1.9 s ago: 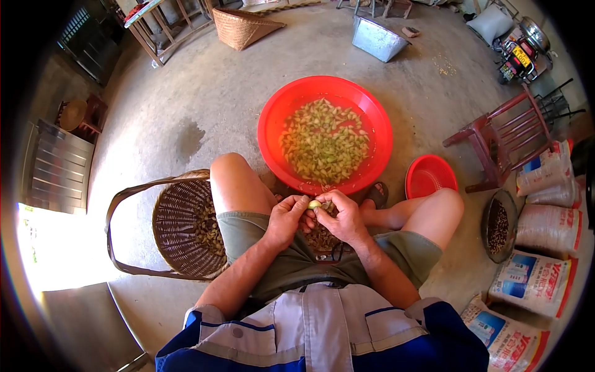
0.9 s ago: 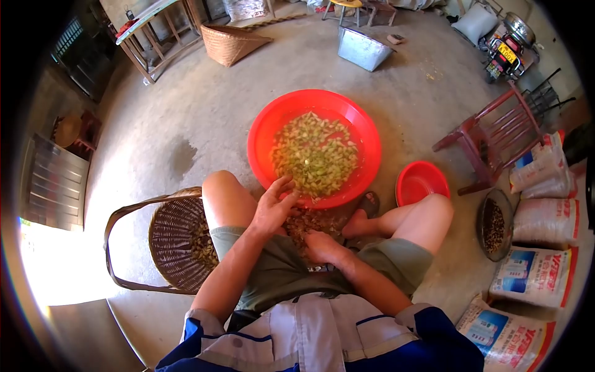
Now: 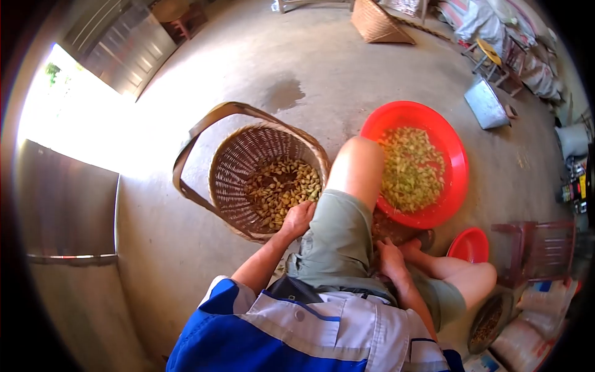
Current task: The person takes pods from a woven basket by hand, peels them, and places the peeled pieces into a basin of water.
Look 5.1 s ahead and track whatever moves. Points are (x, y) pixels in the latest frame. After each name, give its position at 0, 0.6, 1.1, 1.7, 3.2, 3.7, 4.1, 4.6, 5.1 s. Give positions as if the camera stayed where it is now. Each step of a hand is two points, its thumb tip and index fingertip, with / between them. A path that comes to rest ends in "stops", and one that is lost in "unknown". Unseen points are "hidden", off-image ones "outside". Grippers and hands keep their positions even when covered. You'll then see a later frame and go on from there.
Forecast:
curved pale yellow pod: hidden hidden hidden hidden (400, 212) (417, 228) stops
left hand: (315, 205)/(313, 208) (302, 201)/(301, 198) (311, 220)/(309, 214) (318, 203)/(320, 197) (394, 219)/(400, 207) (410, 235)/(415, 226) (410, 233)/(415, 224) (408, 233)/(413, 226) (408, 236)/(412, 228)
right hand: (374, 256)/(377, 248) (370, 258)/(368, 252) (362, 264)/(361, 260) (362, 259)/(361, 253) (420, 235)/(418, 226) (423, 233)/(423, 231) (420, 232)/(420, 231) (423, 231)/(422, 232) (418, 232)/(419, 232)

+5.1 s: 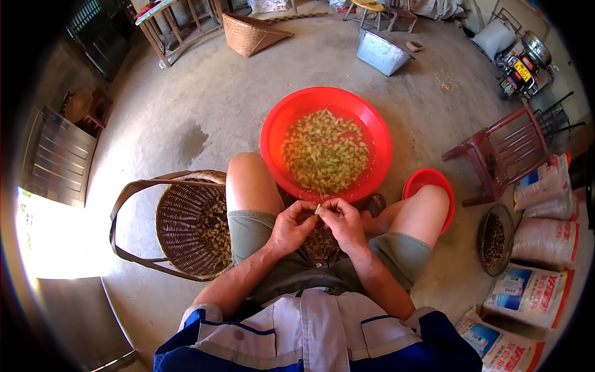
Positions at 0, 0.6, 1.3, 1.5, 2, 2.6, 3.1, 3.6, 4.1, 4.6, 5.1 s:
left hand: (316, 218)/(317, 209) (313, 216)/(315, 206) (306, 209)/(309, 200) (310, 212)/(312, 203) (315, 216)/(317, 209) (316, 217)/(317, 208) (315, 217)/(319, 208) (304, 209)/(308, 204) (302, 205)/(309, 198) (311, 213)/(316, 207) (314, 215)/(317, 206)

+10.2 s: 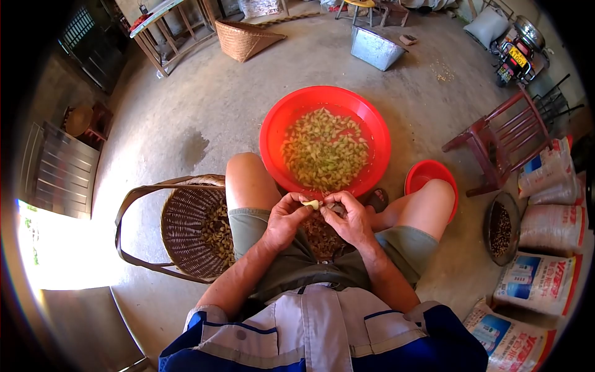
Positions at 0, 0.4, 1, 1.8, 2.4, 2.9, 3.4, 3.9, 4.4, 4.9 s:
left hand: (308, 207)/(306, 199) (307, 208)/(310, 200) (311, 208)/(312, 202) (206, 195)/(206, 190) (258, 244)/(256, 235) (240, 247)/(240, 243) (240, 236)/(240, 234) (239, 233)/(237, 230) (243, 232)/(241, 227) (251, 235)/(250, 235)
right hand: (326, 208)/(328, 203) (327, 206)/(330, 204) (332, 202)/(335, 201) (315, 247)/(316, 241) (310, 252)/(310, 248) (307, 254)/(308, 247) (311, 251)/(311, 246) (309, 252)/(311, 246) (316, 248)/(316, 243) (317, 251)/(319, 247)

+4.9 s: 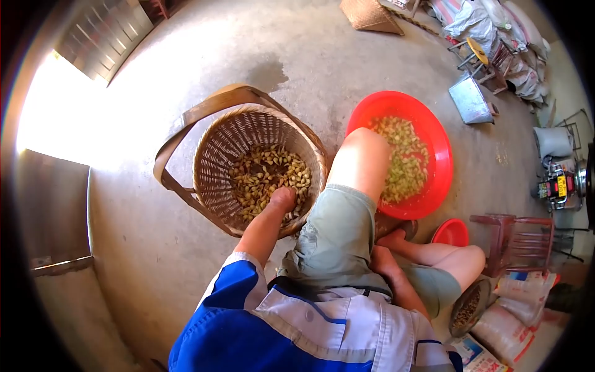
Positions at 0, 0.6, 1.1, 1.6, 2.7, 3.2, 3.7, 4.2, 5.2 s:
pointed pale green pod: hidden (309, 182) (425, 225) (422, 222) (416, 220) stops
left hand: (292, 200)/(290, 199) (309, 192)/(306, 180) (416, 235)/(423, 225) (415, 231)/(420, 222) (410, 225)/(415, 217) stops
right hand: (362, 255)/(363, 251) (388, 226)/(388, 220) (429, 228)/(430, 221) (425, 230)/(427, 222) (425, 232)/(424, 234) (419, 233)/(420, 231) (415, 231)/(418, 232) (420, 233)/(426, 231) (416, 234)/(422, 230)

